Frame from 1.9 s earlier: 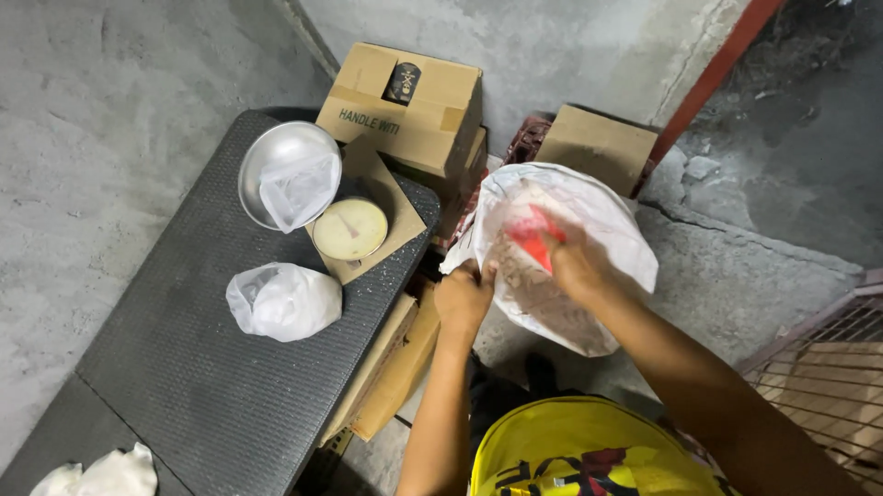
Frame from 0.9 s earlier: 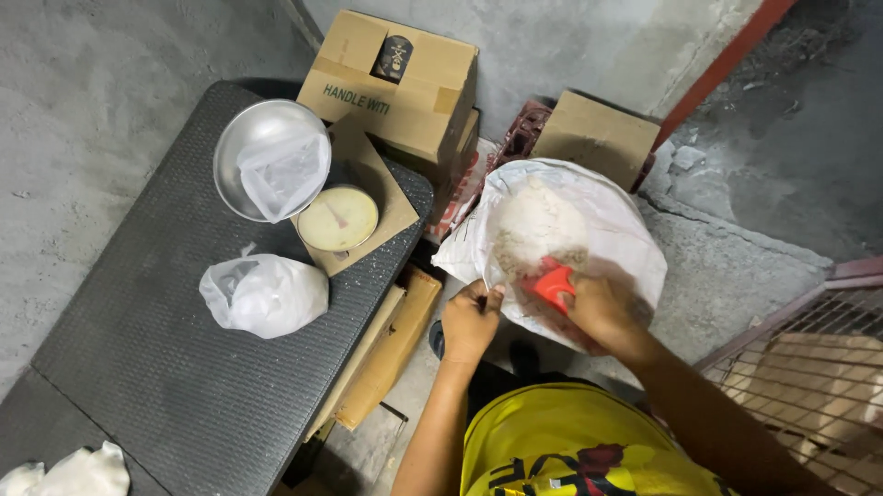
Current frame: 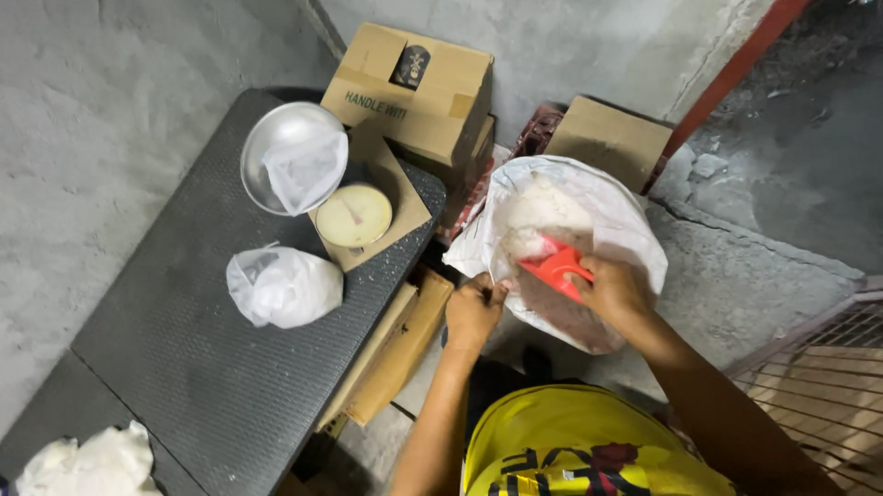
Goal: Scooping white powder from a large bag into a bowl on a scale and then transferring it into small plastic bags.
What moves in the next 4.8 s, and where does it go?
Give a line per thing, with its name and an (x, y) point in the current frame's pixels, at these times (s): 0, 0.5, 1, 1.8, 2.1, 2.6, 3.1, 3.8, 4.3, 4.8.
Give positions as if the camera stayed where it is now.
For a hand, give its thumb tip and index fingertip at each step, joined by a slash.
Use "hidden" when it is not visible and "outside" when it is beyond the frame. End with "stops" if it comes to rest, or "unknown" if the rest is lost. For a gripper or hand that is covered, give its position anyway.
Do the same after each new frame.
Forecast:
red plastic scoop: (559, 267) (568, 273) (357, 233) (303, 198) (414, 210) (598, 263) (591, 284) (571, 273) (555, 263) (559, 269)
small translucent plastic bag: (304, 168) (304, 168) (296, 210) (293, 213) (288, 174) stops
left hand: (508, 282)/(494, 293) (444, 279)/(438, 283) (286, 258)/(273, 234) (261, 236)/(254, 197) (251, 241)/(234, 219) (493, 301)/(493, 292) (499, 288)/(498, 274) (524, 306)/(507, 270) (517, 305)/(497, 272) (518, 309)/(496, 279)
right hand: (567, 280)/(580, 271) (593, 289)/(609, 273) (368, 237)/(384, 209) (314, 196)/(322, 181) (428, 197)/(449, 208) (621, 263)/(621, 263) (602, 283)/(611, 278) (590, 291)/(592, 290) (565, 280)/(575, 275) (572, 282)/(581, 273)

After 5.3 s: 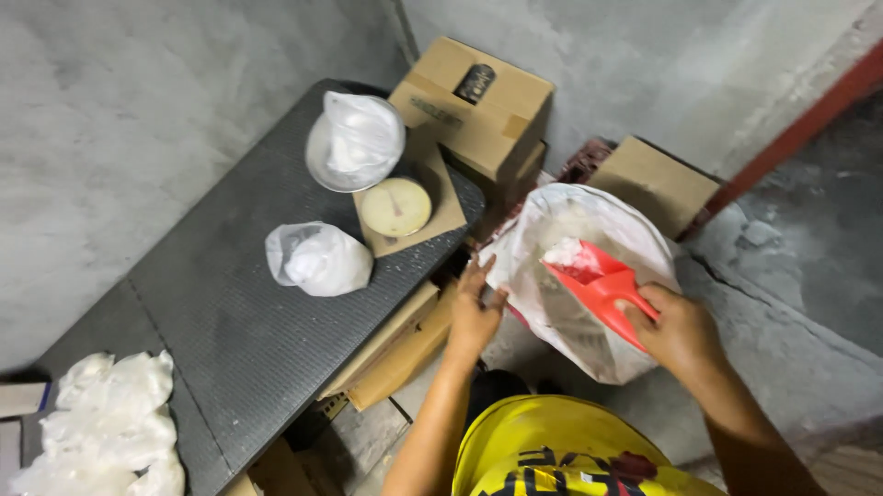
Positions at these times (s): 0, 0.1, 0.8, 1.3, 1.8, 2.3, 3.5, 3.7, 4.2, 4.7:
red plastic scoop: (603, 285) (598, 285) (449, 163) (376, 128) (376, 156) (609, 283) (574, 301) (567, 289) (564, 279) (594, 287)
small translucent plastic bag: (359, 135) (359, 135) (389, 162) (360, 166) (367, 130) stops
left hand: (507, 288)/(492, 256) (480, 269)/(462, 239) (399, 181)/(373, 159) (382, 208)/(354, 178) (360, 212)/(322, 179) (489, 258)/(460, 224) (520, 270)/(498, 252) (526, 277)/(504, 257) (519, 268)/(497, 250) (519, 283)/(492, 259)
right hand: (620, 304)/(641, 303) (619, 306)/(640, 302) (469, 173)/(492, 158) (384, 161)/(387, 159) (395, 171)/(411, 157) (630, 301)/(637, 310) (579, 316)/(595, 319) (572, 307)/(586, 316) (574, 291)/(586, 291) (615, 305)/(627, 302)

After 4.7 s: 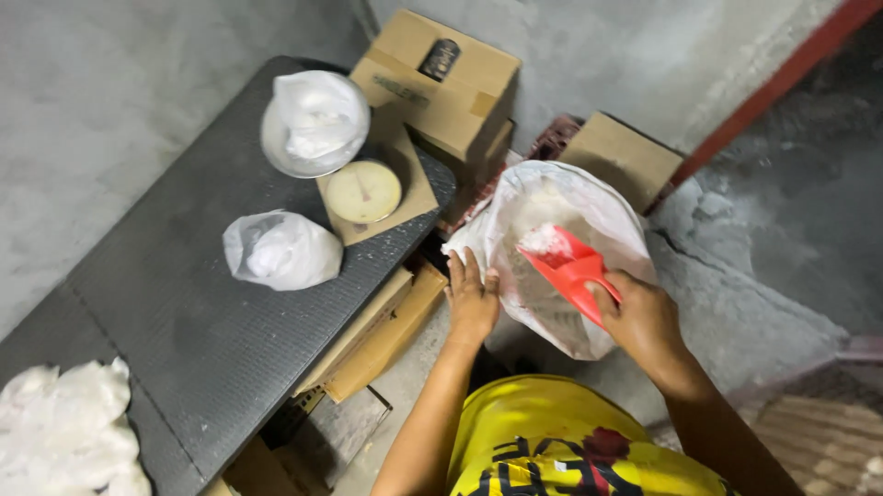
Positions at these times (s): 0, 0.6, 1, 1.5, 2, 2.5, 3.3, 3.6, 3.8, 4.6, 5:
red plastic scoop: (570, 270) (530, 249) (370, 135) (320, 137) (464, 192) (633, 264) (572, 250) (555, 258) (570, 266) (527, 288) (536, 288)
small translucent plastic bag: (319, 117) (319, 117) (320, 141) (324, 155) (318, 112) stops
left hand: (494, 272)/(464, 249) (429, 253)/(393, 230) (331, 185)/(304, 159) (338, 184)/(317, 166) (359, 226)/(329, 200) (511, 239)/(461, 222) (502, 260)/(468, 236) (492, 263)/(471, 243) (490, 267)/(474, 246) (490, 276)/(475, 254) (490, 276)/(473, 253)
right hand: (591, 287)/(603, 282) (565, 268)/(582, 255) (395, 149)/(411, 125) (347, 143)/(347, 141) (483, 199)/(503, 194) (656, 269)/(667, 263) (585, 263)/(592, 258) (566, 269)/(577, 268) (578, 263)/(587, 255) (535, 308)/(548, 309) (545, 299)/(556, 302)

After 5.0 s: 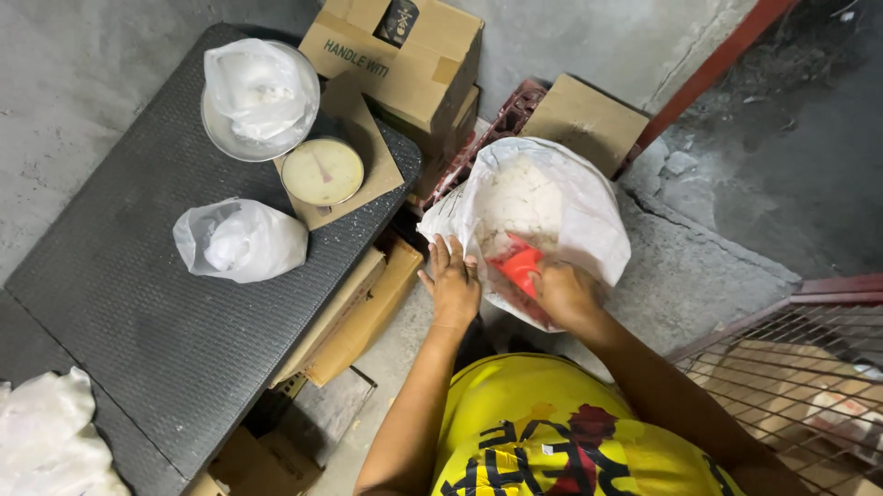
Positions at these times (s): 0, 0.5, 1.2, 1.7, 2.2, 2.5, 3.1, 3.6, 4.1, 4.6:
red plastic scoop: (520, 266) (553, 252) (540, 254) (555, 254) (560, 238) (381, 173) (220, 138) (422, 163) (556, 229) (510, 239)
small translucent plastic bag: (258, 91) (258, 91) (258, 91) (258, 91) (258, 91) (258, 91) (234, 154) (242, 100) stops
left hand: (473, 259)/(452, 238) (498, 255)/(461, 227) (525, 275)/(489, 236) (528, 279)/(484, 242) (445, 234)/(390, 202) (293, 209)/(237, 179) (253, 185)/(230, 164) (281, 205)/(255, 175) (472, 232)/(425, 206) (467, 253)/(427, 233)
right hand: (531, 276)/(543, 277) (576, 261)/(586, 261) (550, 266)/(561, 267) (572, 259)/(580, 255) (598, 246)/(607, 229) (418, 174)/(433, 160) (248, 152)/(247, 147) (448, 177)/(469, 162) (576, 239)/(581, 237) (523, 256)/(534, 257)

